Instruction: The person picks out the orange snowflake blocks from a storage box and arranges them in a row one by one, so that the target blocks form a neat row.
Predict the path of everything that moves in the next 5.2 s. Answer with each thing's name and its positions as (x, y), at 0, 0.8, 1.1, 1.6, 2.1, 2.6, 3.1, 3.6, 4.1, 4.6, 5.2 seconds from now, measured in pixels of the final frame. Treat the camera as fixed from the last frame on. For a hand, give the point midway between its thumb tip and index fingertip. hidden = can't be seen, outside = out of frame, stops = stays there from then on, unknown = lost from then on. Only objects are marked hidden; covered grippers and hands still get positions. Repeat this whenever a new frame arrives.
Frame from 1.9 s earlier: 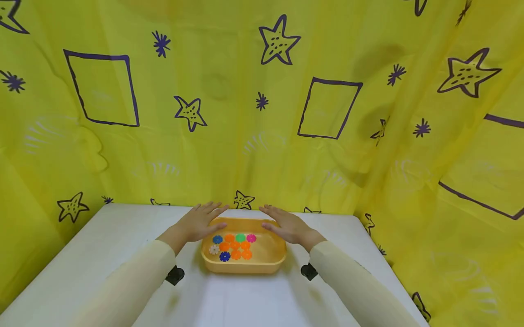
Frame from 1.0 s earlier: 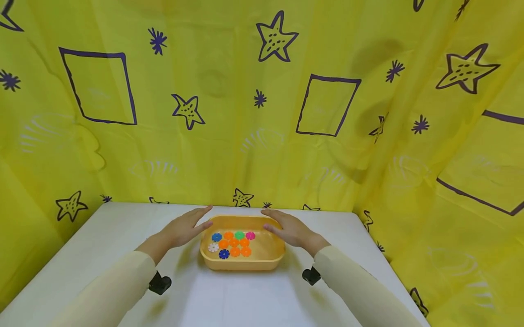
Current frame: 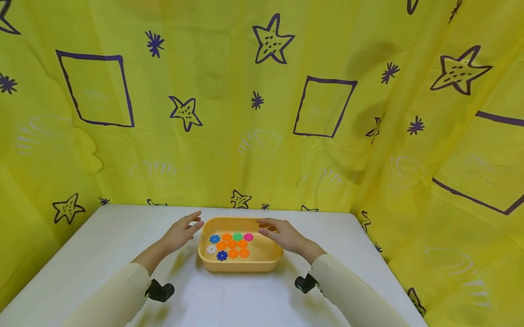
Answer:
left hand: (206, 218) (205, 228) (205, 231) stops
right hand: (261, 226) (258, 227) (258, 230) (257, 235) (255, 238) (254, 243) (252, 246) (251, 249) (250, 251) stops

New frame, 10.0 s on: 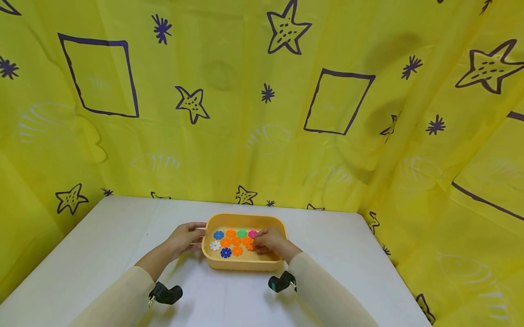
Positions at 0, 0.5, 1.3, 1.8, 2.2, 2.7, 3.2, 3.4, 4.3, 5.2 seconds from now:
orange snowflake block: (251, 246) (252, 241) (257, 235) (263, 232) (266, 231) (269, 229) (274, 227) (276, 226) (285, 227) (292, 228)
right hand: (256, 242) (259, 239) (263, 234) (268, 230) (272, 228) (275, 228) (279, 225) (283, 224) (291, 225) (298, 227)

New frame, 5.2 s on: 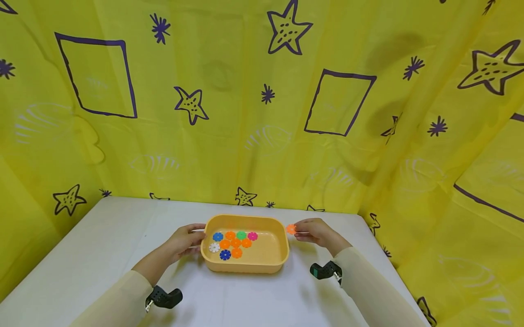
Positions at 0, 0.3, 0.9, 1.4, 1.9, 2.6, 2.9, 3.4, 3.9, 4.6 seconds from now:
orange snowflake block: (292, 230) (293, 230) (296, 232) (298, 235) (300, 237) stops
right hand: (298, 229) (299, 229) (302, 232) (304, 235) (307, 236) (309, 238) (309, 239) (309, 239) (310, 236) (299, 226)

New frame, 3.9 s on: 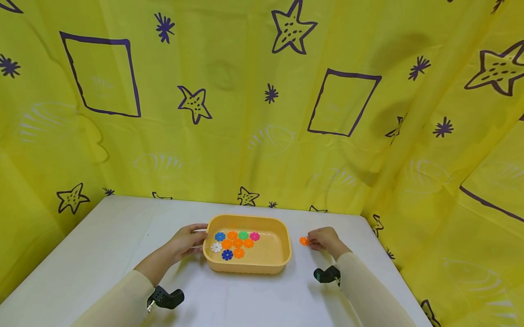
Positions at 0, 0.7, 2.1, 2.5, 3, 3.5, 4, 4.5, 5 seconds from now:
right hand: (313, 237) (302, 227) (275, 228) (267, 231) (259, 239) (256, 240) (255, 240) stops

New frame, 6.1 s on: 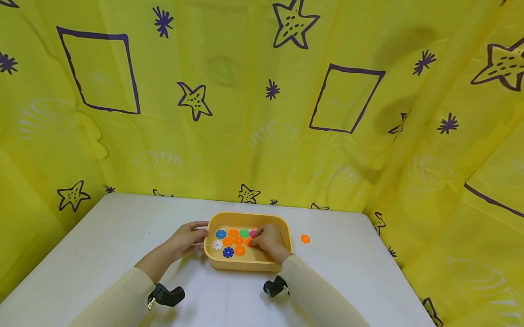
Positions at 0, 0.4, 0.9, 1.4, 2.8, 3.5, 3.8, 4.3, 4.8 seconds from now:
orange snowflake block: (249, 242) (249, 242) (249, 242) (250, 242) (251, 242) (253, 241) (254, 240) (255, 237) (260, 233)
right hand: (254, 242) (254, 243) (254, 242) (254, 243) (257, 241) (259, 239) (260, 237) (262, 235) (265, 232)

